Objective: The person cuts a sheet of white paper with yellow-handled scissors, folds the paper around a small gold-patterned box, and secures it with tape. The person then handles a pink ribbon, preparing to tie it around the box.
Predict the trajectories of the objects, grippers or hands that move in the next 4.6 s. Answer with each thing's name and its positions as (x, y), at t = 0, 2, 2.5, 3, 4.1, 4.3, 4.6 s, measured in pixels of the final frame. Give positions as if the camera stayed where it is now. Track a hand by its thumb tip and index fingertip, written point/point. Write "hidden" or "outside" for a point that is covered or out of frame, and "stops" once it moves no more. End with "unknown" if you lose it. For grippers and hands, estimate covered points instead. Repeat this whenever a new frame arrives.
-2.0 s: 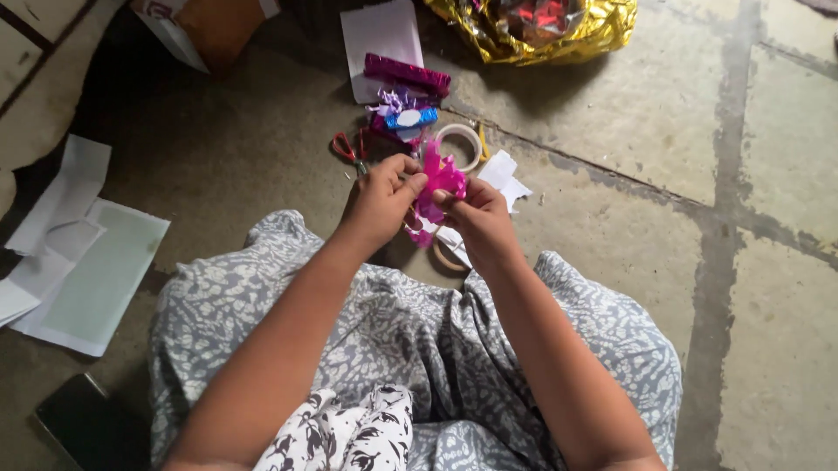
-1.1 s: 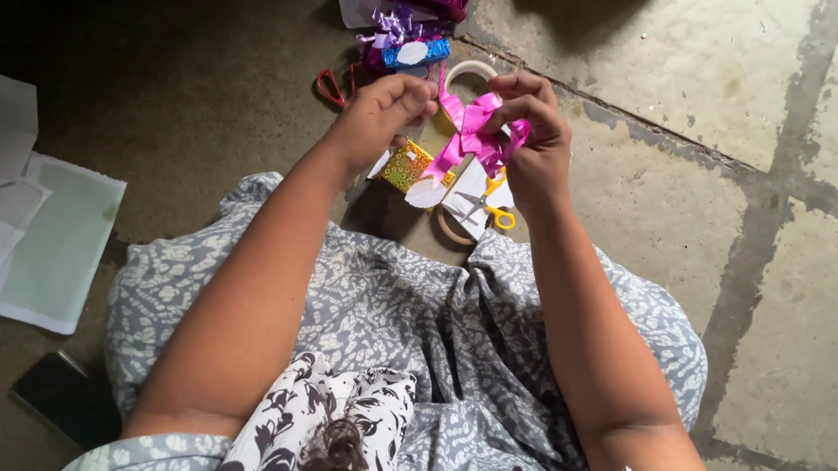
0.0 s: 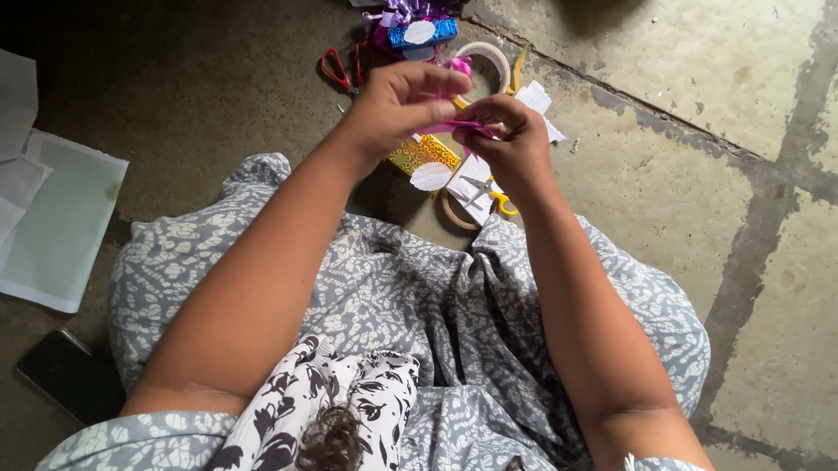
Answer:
pink ribbon bow: (461, 124) (435, 162) (444, 125) (406, 48) (450, 109) (460, 103) (460, 102)
right hand: (457, 132)/(463, 117) (457, 164)/(454, 150) (460, 129)/(465, 117) (524, 75)/(505, 87) (462, 118)/(461, 107) (477, 107)/(476, 99) (476, 107)/(478, 96)

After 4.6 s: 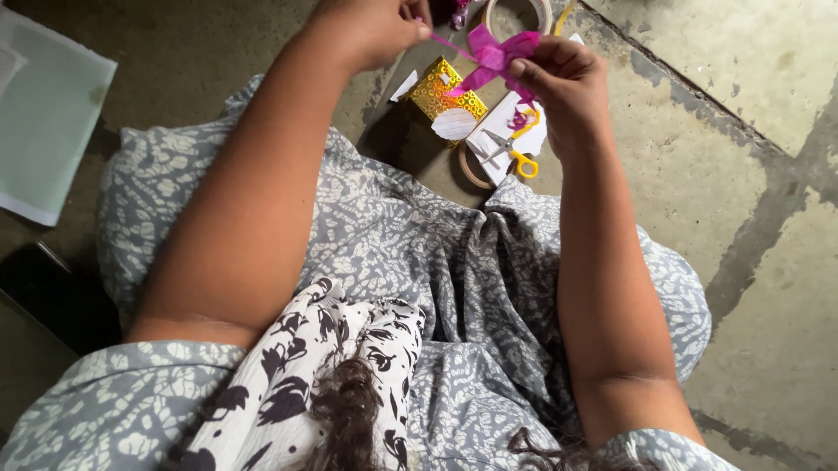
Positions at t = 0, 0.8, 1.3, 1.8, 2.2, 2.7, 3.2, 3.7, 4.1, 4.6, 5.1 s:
pink ribbon bow: (499, 58) (494, 74) (470, 61) (464, 65) (454, 77) (459, 77) (453, 76) (473, 47) (487, 54) (505, 69) (492, 57)
left hand: (423, 33)/(417, 30) (480, 92)/(475, 55) (454, 70)/(454, 49) (463, 71)/(450, 48) (453, 74)/(440, 56) (453, 77)/(437, 61) (442, 42)/(438, 59) (461, 33)/(480, 33) (478, 42)/(492, 42) (491, 64)/(498, 49) (493, 63)/(486, 51)
right hand: (517, 64)/(520, 52) (496, 71)/(499, 59) (490, 67)/(488, 55) (479, 74)/(491, 47) (468, 77)/(478, 62) (468, 79)/(490, 64) (481, 72)/(486, 64) (475, 61)/(495, 29) (510, 55)/(515, 39) (547, 106)/(560, 89) (598, 154)/(614, 139)

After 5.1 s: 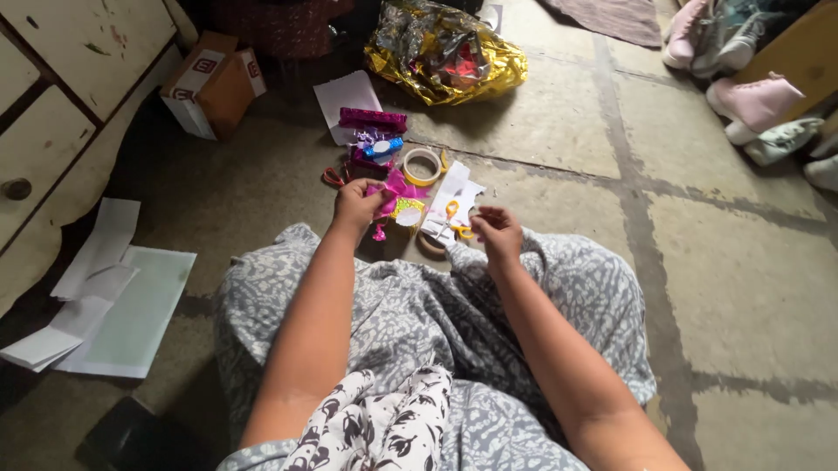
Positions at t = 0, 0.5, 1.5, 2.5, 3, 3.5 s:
pink ribbon bow: (394, 190) (398, 189) (439, 222) (454, 225) (450, 227) (449, 233)
left hand: (391, 188)/(388, 186) (392, 190)/(390, 186) (427, 218)/(435, 216) (442, 224)/(450, 225) (440, 238)/(432, 237) (430, 230)/(425, 232)
right hand: (475, 219)/(480, 209) (485, 219)/(490, 202) (454, 225)/(459, 205) (471, 232)/(470, 221) (468, 240)/(455, 241) (463, 240)/(451, 241)

